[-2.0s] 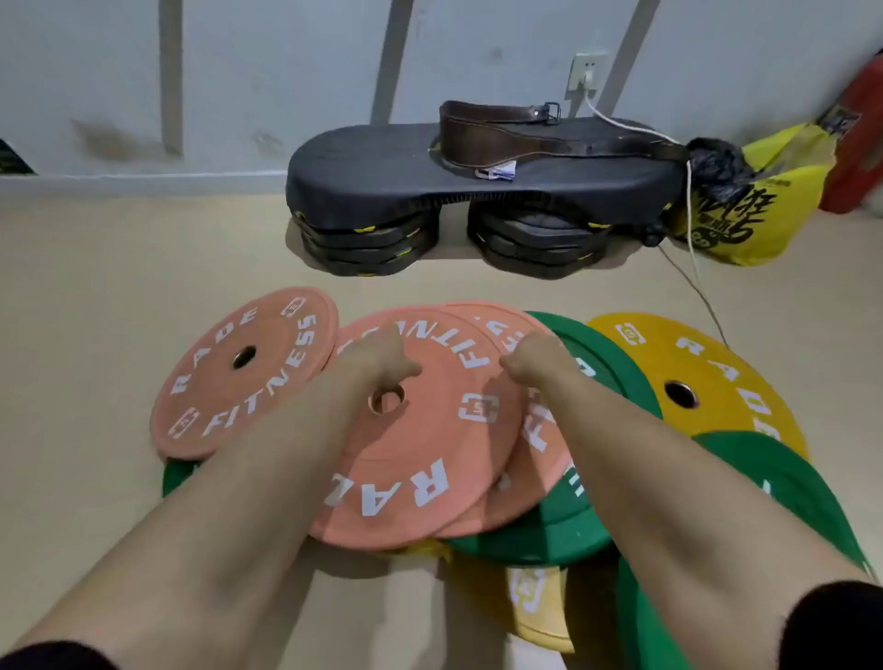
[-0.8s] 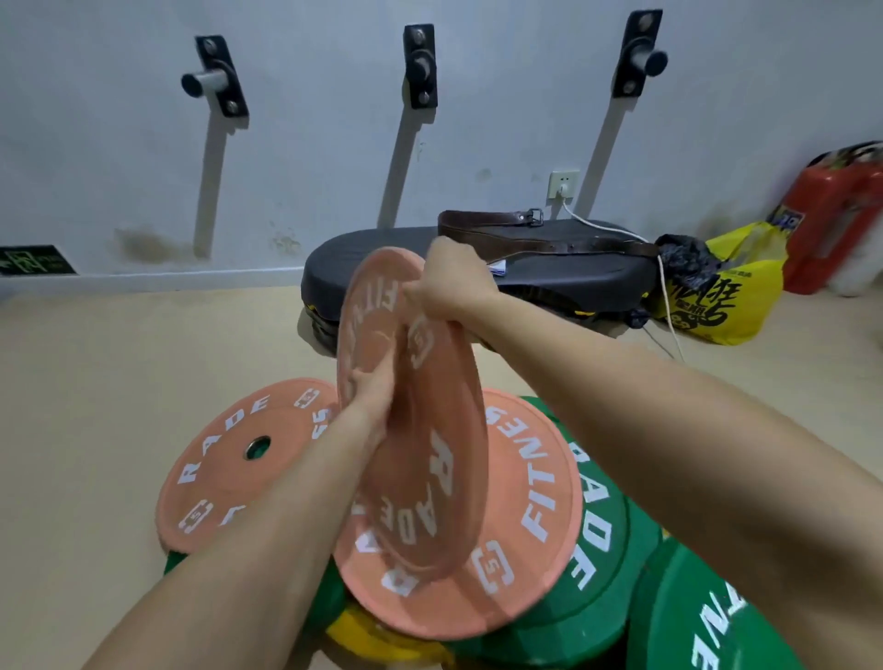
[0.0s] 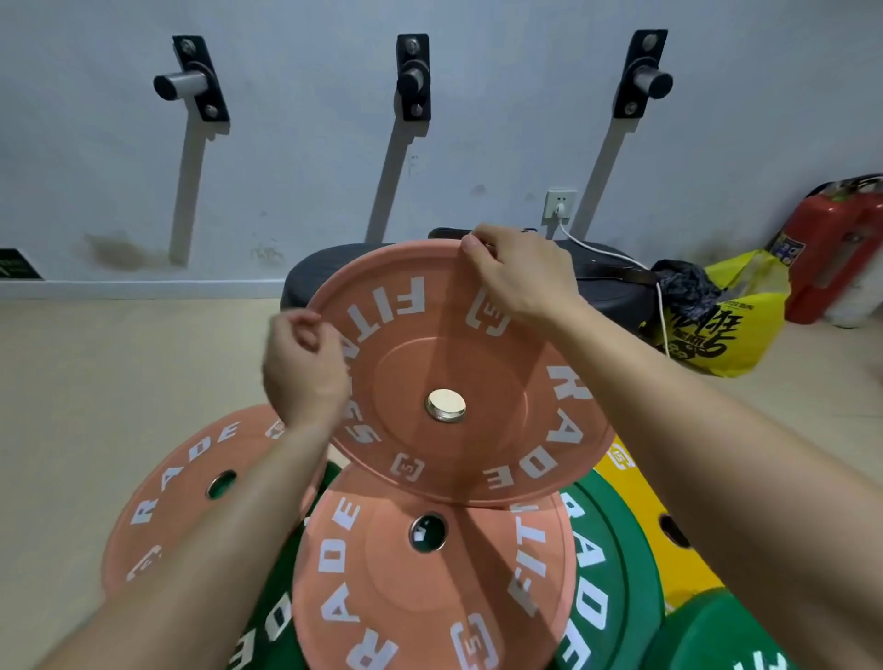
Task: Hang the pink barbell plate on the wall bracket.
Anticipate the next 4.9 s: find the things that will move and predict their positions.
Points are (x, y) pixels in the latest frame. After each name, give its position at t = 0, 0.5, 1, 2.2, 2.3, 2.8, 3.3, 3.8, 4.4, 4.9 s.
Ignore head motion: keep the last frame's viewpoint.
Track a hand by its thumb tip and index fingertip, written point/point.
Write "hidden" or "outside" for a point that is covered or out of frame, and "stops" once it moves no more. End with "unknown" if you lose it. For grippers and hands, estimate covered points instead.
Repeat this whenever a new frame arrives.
pink barbell plate: (455, 380) (435, 383) (399, 389) hidden hidden hidden hidden hidden outside outside
left hand: (318, 327)/(318, 323) (261, 333)/(284, 353) (202, 354)/(236, 374) unknown
right hand: (472, 231)/(471, 246) (595, 413)/(573, 422) (589, 400)/(562, 407) unknown

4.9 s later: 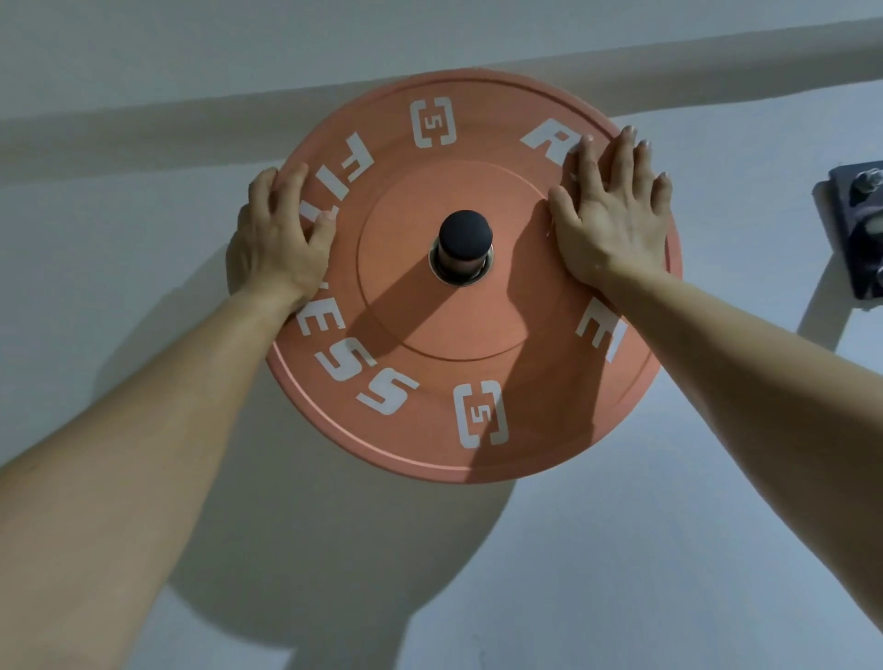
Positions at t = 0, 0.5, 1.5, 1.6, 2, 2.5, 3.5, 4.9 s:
pink barbell plate: (466, 273) (467, 280) (458, 285) (458, 283) (458, 284) (461, 286) (459, 282) outside
left hand: (328, 208)/(296, 168) (344, 230)/(309, 196) (365, 371)/(298, 354) (374, 396)/(311, 381) (342, 342)/(271, 316) (355, 380)/(277, 341) (409, 355)/(381, 290) unknown
right hand: (562, 188)/(592, 138) (546, 213)/(570, 164) (547, 361)/(593, 318) (542, 365)/(597, 321) (565, 323)/(618, 295) (565, 346)/(623, 278) (496, 348)/(511, 265) unknown

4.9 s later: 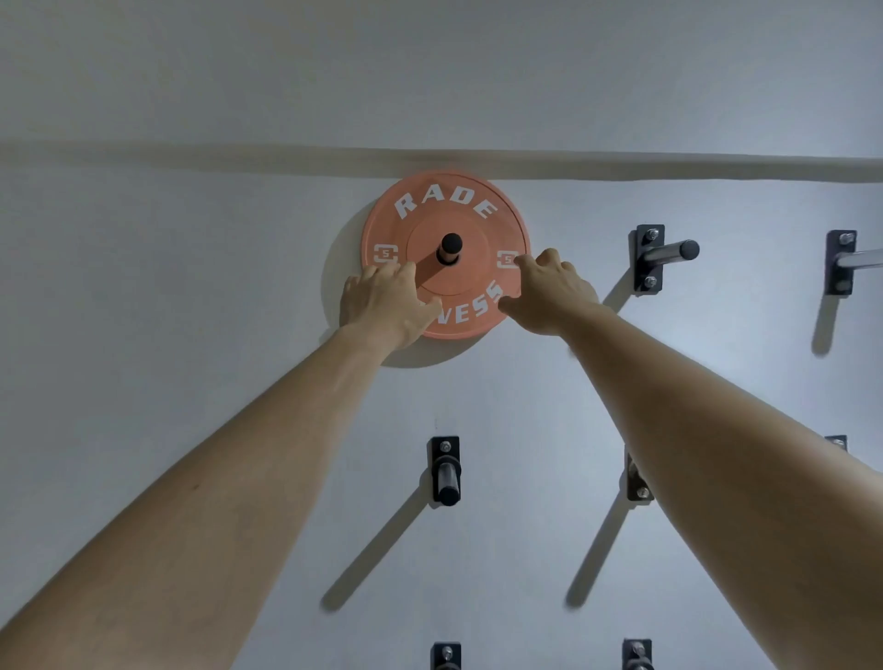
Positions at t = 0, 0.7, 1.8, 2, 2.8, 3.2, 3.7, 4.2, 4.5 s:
left hand: (435, 298)/(409, 277) (514, 365)/(464, 317) outside outside outside outside outside outside outside
right hand: (498, 301)/(519, 261) (635, 376)/(648, 318) outside outside outside outside outside outside outside

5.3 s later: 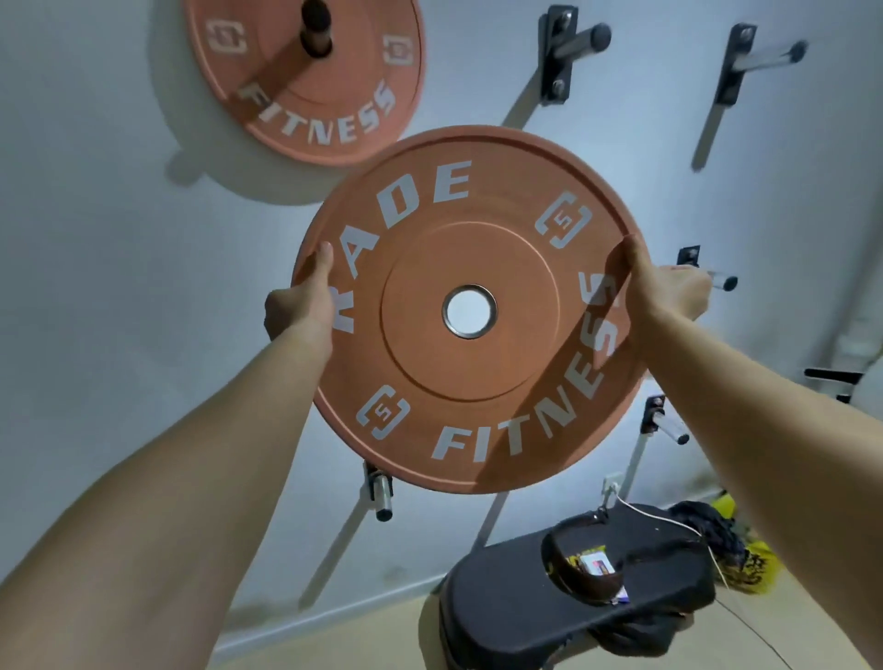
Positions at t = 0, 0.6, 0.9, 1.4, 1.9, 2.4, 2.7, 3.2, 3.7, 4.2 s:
pink barbell plate: (472, 309) (551, 105) (559, 46) (580, 36) (595, 46) (572, 44) (566, 40) (550, 56) (562, 53) (570, 53)
left hand: (324, 242)/(313, 296) outside/(413, 63) outside outside outside/(522, 4) outside/(505, 6) outside outside/(476, 6) (509, 59)/(477, 44) (516, 86)/(482, 74)
right hand: (636, 226)/(644, 282) (700, 39)/(697, 83) outside/(698, 37) outside/(706, 27) (722, 1)/(712, 33) (684, 12)/(676, 37) (651, 31)/(664, 6) (636, 26)/outside (628, 51)/(651, 22) (625, 81)/(648, 59)

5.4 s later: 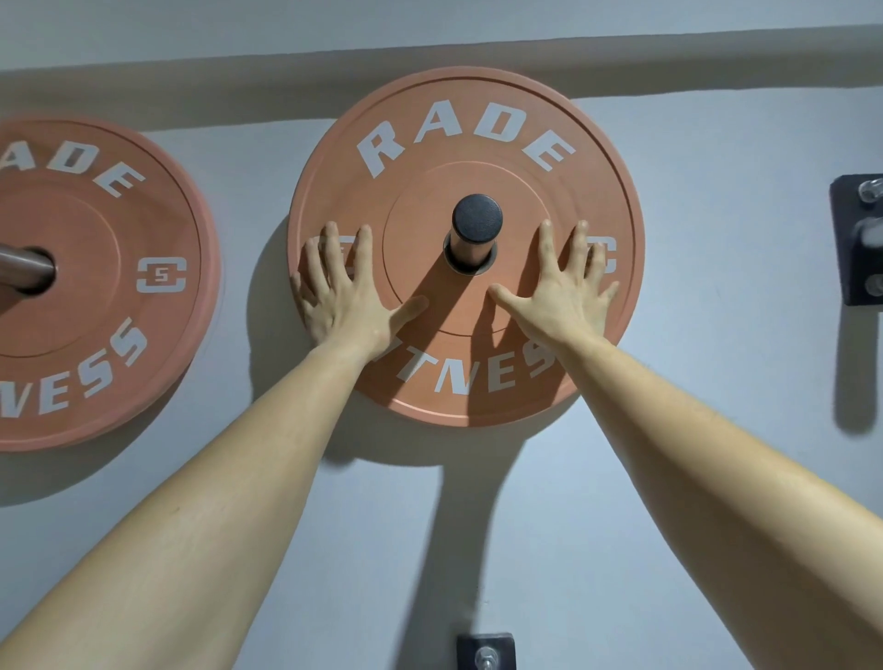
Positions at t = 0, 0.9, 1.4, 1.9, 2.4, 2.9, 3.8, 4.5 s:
left hand: (429, 291)/(356, 225) (438, 315)/(426, 247) (418, 313)/(414, 244) (326, 294)/(305, 241) outside outside unknown
right hand: (493, 288)/(549, 223) (493, 321)/(508, 252) (493, 317)/(506, 252) (407, 330)/(422, 313) (11, 372)/(80, 341) outside unknown

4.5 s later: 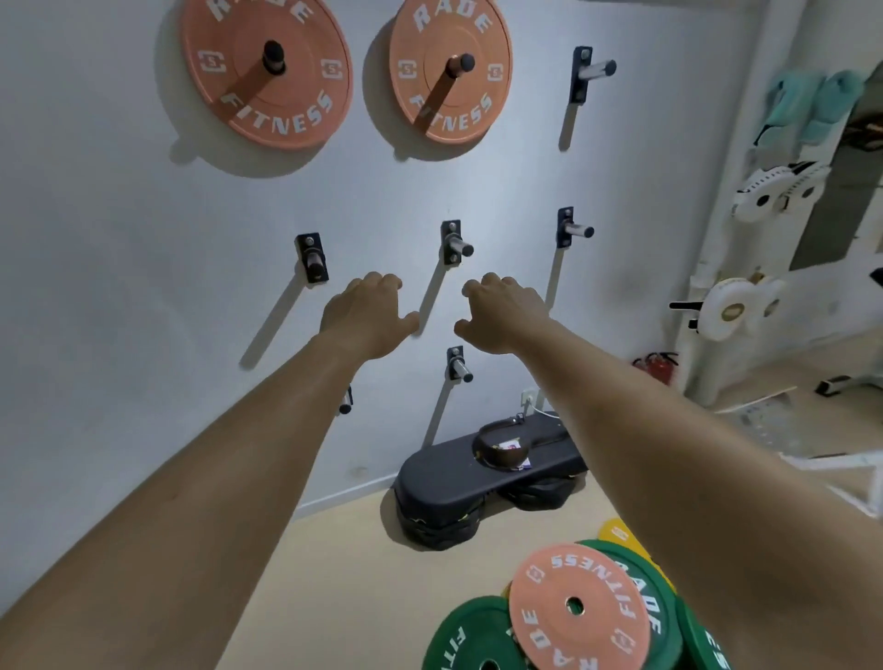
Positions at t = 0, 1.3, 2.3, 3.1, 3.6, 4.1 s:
pink barbell plate: (578, 608) (578, 608) (578, 608) (588, 599) (613, 539) (607, 504)
left hand: (417, 311)/(394, 280) (626, 507)/(603, 490) (555, 573)/(538, 566) (542, 550)/(523, 567) (581, 493)/(560, 504) (539, 472)/(547, 488)
right hand: (462, 322)/(470, 293) (667, 530)/(670, 520) (616, 575)/(621, 561) (622, 574)/(630, 563) (658, 519)/(654, 538) (656, 480)/(649, 481)

